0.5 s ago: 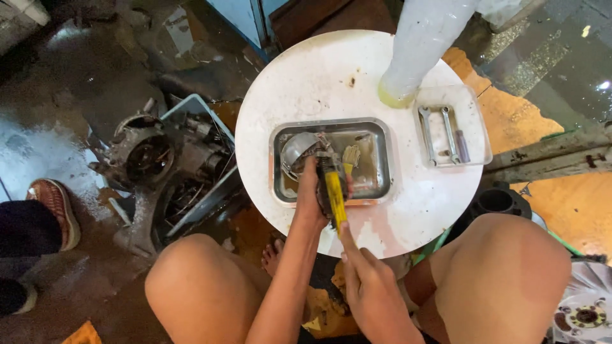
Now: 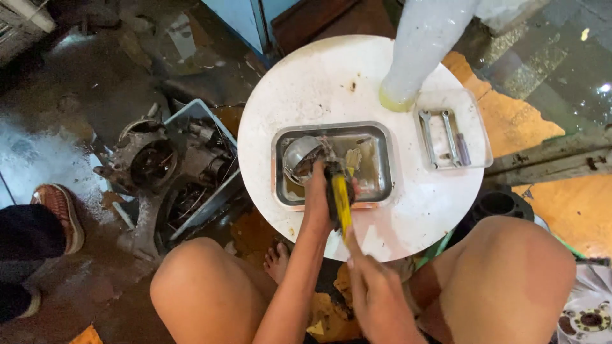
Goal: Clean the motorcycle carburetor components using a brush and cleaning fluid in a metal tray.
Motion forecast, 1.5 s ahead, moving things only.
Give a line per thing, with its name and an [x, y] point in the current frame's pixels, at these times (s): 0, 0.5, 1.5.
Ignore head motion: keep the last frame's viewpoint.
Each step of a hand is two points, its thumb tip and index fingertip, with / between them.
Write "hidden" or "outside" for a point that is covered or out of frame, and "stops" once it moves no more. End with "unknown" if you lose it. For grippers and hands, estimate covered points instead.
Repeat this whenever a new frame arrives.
yellow wire brush: [342, 203] [347, 201] [354, 195]
left hand: [321, 159]/[346, 171] [327, 165]/[342, 174] [330, 168]/[328, 180]
right hand: [348, 268]/[352, 224] [356, 269]/[355, 224] [356, 258]/[356, 220]

